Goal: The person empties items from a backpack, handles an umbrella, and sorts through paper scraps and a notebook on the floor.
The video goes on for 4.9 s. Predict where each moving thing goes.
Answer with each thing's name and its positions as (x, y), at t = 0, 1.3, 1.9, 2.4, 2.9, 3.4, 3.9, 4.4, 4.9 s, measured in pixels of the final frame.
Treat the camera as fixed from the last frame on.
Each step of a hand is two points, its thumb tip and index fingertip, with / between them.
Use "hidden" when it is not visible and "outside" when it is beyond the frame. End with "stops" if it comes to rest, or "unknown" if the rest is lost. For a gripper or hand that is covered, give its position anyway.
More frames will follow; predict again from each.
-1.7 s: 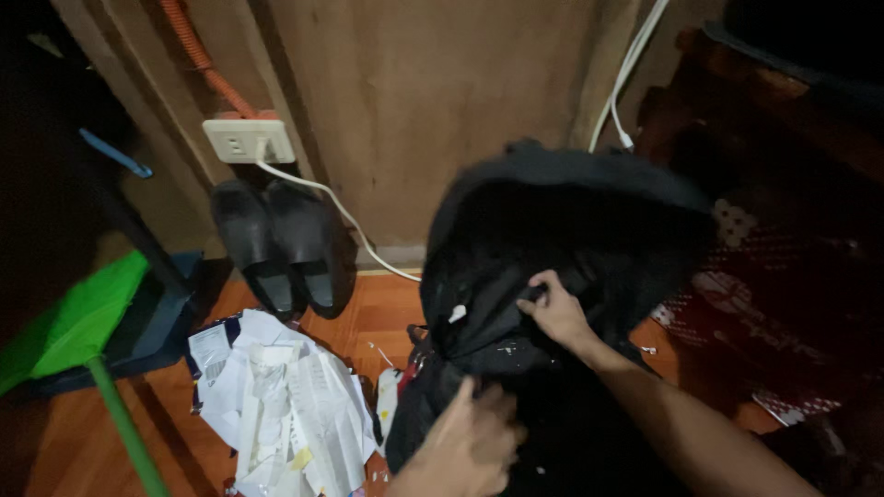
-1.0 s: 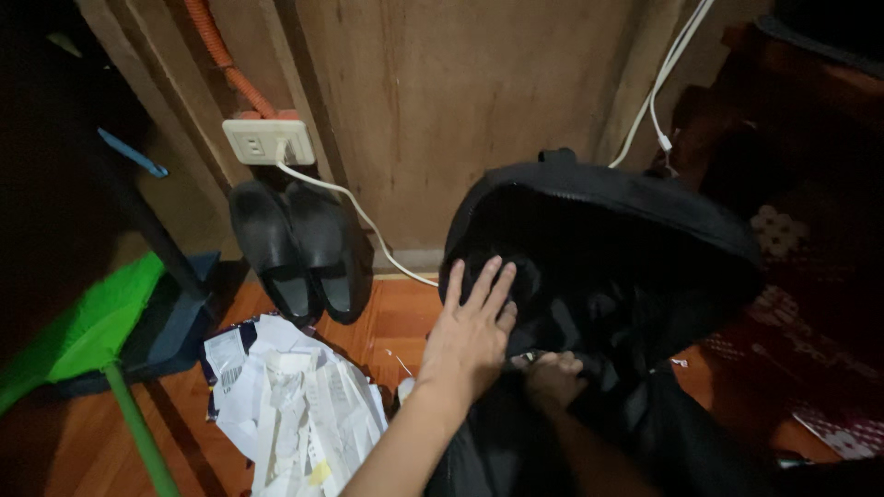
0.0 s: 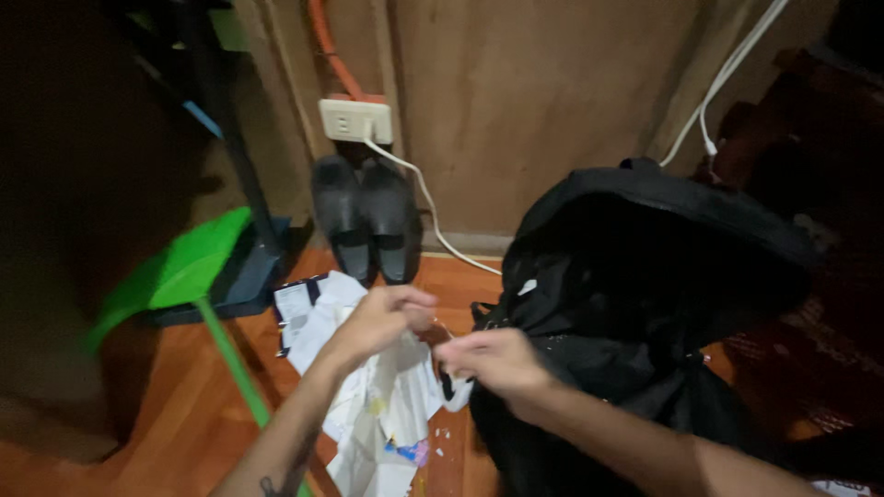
black backpack: (642, 338) (630, 362) (634, 380) (658, 417) (624, 353) (600, 292) (603, 308) (629, 325) (635, 324)
left hand: (425, 315)/(433, 305) (538, 443)/(542, 432) (545, 410)/(547, 405) (507, 353)/(521, 339) (537, 346)/(545, 319) (559, 400)/(555, 380) (577, 415)/(573, 420) (556, 307)/(558, 283) (560, 303)/(559, 281)
right hand: (445, 349)/(444, 358) (594, 404)/(600, 405) (578, 467)/(580, 449) (497, 430)/(505, 427) (582, 322)/(572, 299) (552, 293)/(558, 256) (587, 298)/(584, 283) (575, 368)/(582, 363) (567, 340)/(581, 343)

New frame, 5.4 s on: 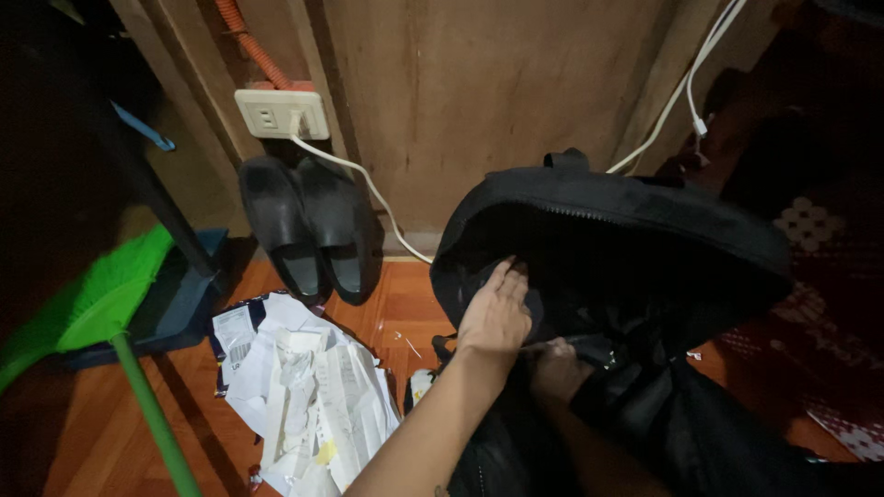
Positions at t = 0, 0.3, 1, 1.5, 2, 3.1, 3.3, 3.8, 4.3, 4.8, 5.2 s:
black backpack: (608, 338) (604, 347) (624, 411) (603, 349) (604, 350) (616, 401) (616, 401) (616, 401) (621, 360) (617, 359) (631, 394)
left hand: (516, 322)/(513, 300) (513, 336)/(515, 316) (422, 348)/(450, 298) (457, 348)/(461, 275) (474, 347)/(477, 270) (403, 322)/(409, 282) (334, 319)/(341, 284) (411, 400)/(425, 384) outside/(525, 478) (528, 490)/(521, 496) (496, 442)/(520, 425)
right hand: (533, 357)/(545, 354) (517, 367)/(517, 361) (368, 395)/(370, 378) (592, 367)/(588, 345) (600, 347)/(604, 360) (345, 421)/(344, 402) (328, 408)/(312, 390) (466, 370)/(459, 361) (528, 354)/(549, 351) (511, 356)/(532, 354) (514, 362)/(514, 360)

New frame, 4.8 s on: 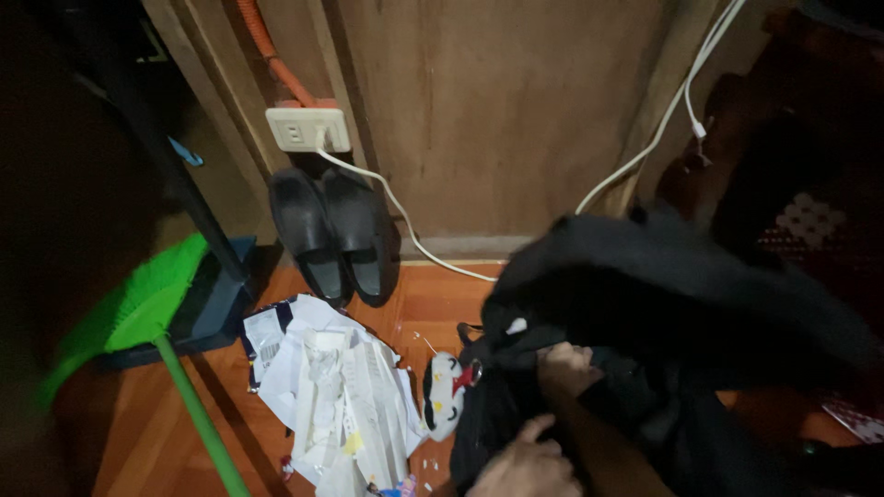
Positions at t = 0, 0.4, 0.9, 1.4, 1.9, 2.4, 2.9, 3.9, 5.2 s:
black backpack: (649, 359) (665, 393) (665, 462) (639, 456) (637, 345) (646, 361) (660, 381) (730, 407) (679, 392)
left hand: (562, 487)/(555, 493) (535, 436)/(557, 420) (514, 349)/(512, 305) (485, 324)/(492, 291) outside/(605, 475) outside outside (640, 245)/(647, 204) outside
right hand: (539, 357)/(561, 356) (545, 363)/(544, 360) (317, 432)/(343, 431) (458, 420)/(449, 402) (623, 261)/(616, 228) (624, 292)/(621, 247) (599, 408)/(597, 406) (748, 339)/(776, 260) (656, 309)/(623, 275)

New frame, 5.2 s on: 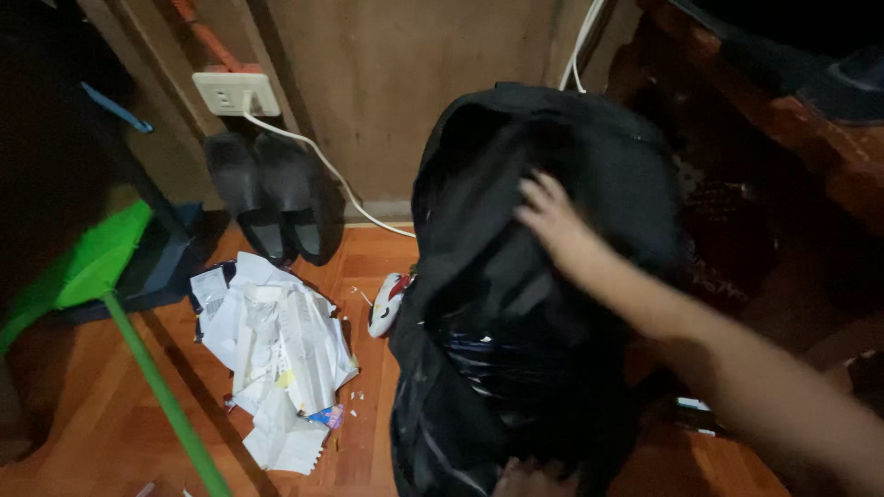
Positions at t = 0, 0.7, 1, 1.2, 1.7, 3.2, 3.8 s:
black backpack: (539, 297) (552, 282) (545, 280) (545, 277) (300, 275) stops
black and navy folding umbrella: (490, 366) (480, 350) (499, 350) (487, 345) (497, 241) (196, 242) (198, 194)
left hand: (574, 487)/(584, 469) (510, 371)/(515, 351) (511, 362)/(518, 335) (501, 365)/(505, 338) (427, 268)/(425, 244) outside (171, 290)/(225, 288)
right hand: (525, 236)/(499, 209) (471, 315)/(460, 296) (443, 237)/(420, 217) (450, 285)/(432, 236) (552, 164)/(532, 189) (254, 327)/(275, 297) (205, 322)/(233, 282)

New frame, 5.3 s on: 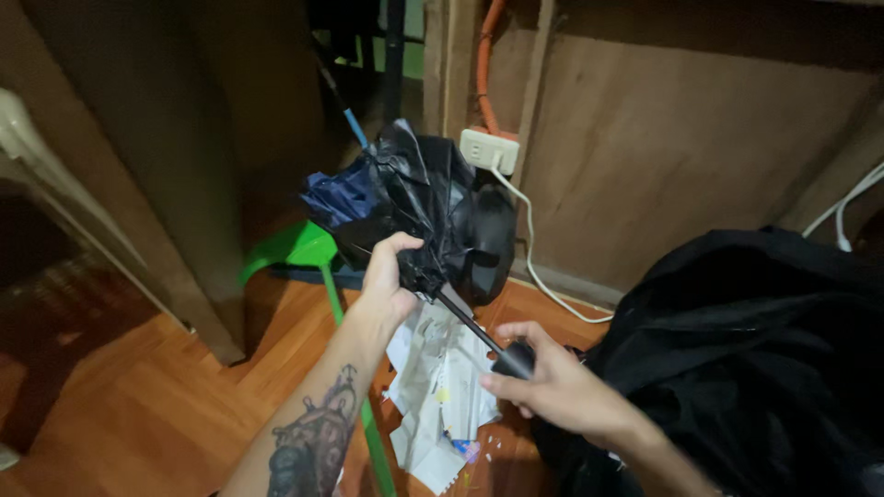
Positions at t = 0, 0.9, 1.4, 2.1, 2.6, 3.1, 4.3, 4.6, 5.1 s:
black and navy folding umbrella: (414, 228) (476, 259) (511, 354) (517, 384) (508, 396) (510, 408) (497, 387) (491, 400) (494, 417)
left hand: (420, 240)/(432, 238) (472, 249)/(521, 281) (525, 372)/(534, 344) (542, 384)/(478, 265) (501, 354)/(496, 289) (522, 367)/(516, 306) (523, 360)/(500, 327) (514, 366)/(504, 339) (509, 370)/(497, 308)
right hand: (487, 377)/(496, 338) (503, 261)/(507, 251) (517, 290)/(525, 300) (500, 296)/(514, 303) (520, 305)/(517, 303) (509, 339)/(496, 315) (512, 336)/(508, 314) (499, 344)/(491, 320) (541, 227)/(524, 212)

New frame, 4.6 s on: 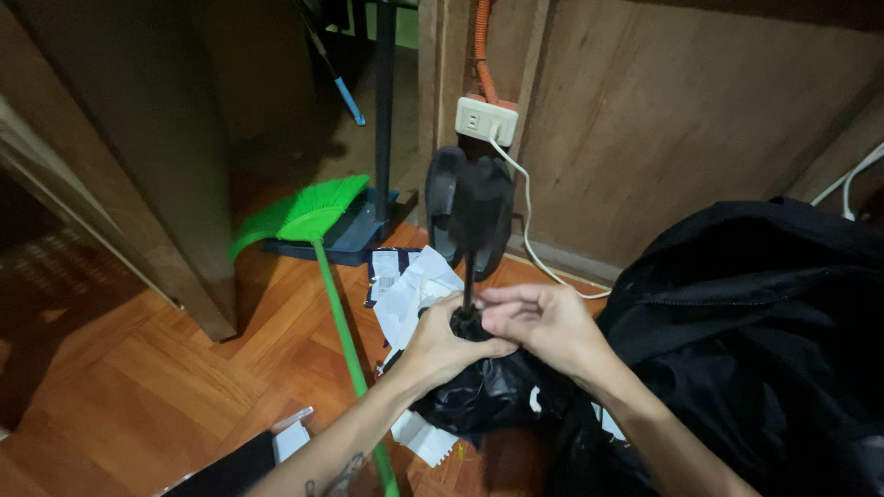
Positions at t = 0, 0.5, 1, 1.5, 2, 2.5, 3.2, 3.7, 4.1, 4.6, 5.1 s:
black and navy folding umbrella: (483, 380) (488, 398) (509, 414) (495, 421) (476, 304) (536, 269) (524, 277) (523, 264) (525, 266) (528, 253) (533, 251)
left hand: (508, 346)/(497, 318) (502, 349)/(491, 286) (519, 361)/(470, 306) (507, 389)/(488, 358) (517, 362)/(541, 337) (492, 347)/(443, 267) (495, 303)/(470, 239) (482, 289)/(490, 291) (475, 299)/(477, 315) (416, 255)/(424, 258) (391, 231)/(412, 230)
right hand: (493, 324)/(484, 299) (539, 201)/(520, 185) (468, 329)/(460, 333) (473, 332)/(471, 336) (552, 338)/(531, 356) (589, 333)/(581, 345) (520, 355)/(518, 364) (545, 313)/(543, 345) (559, 295)/(549, 340) (556, 300)/(557, 329) (561, 296)/(560, 320)

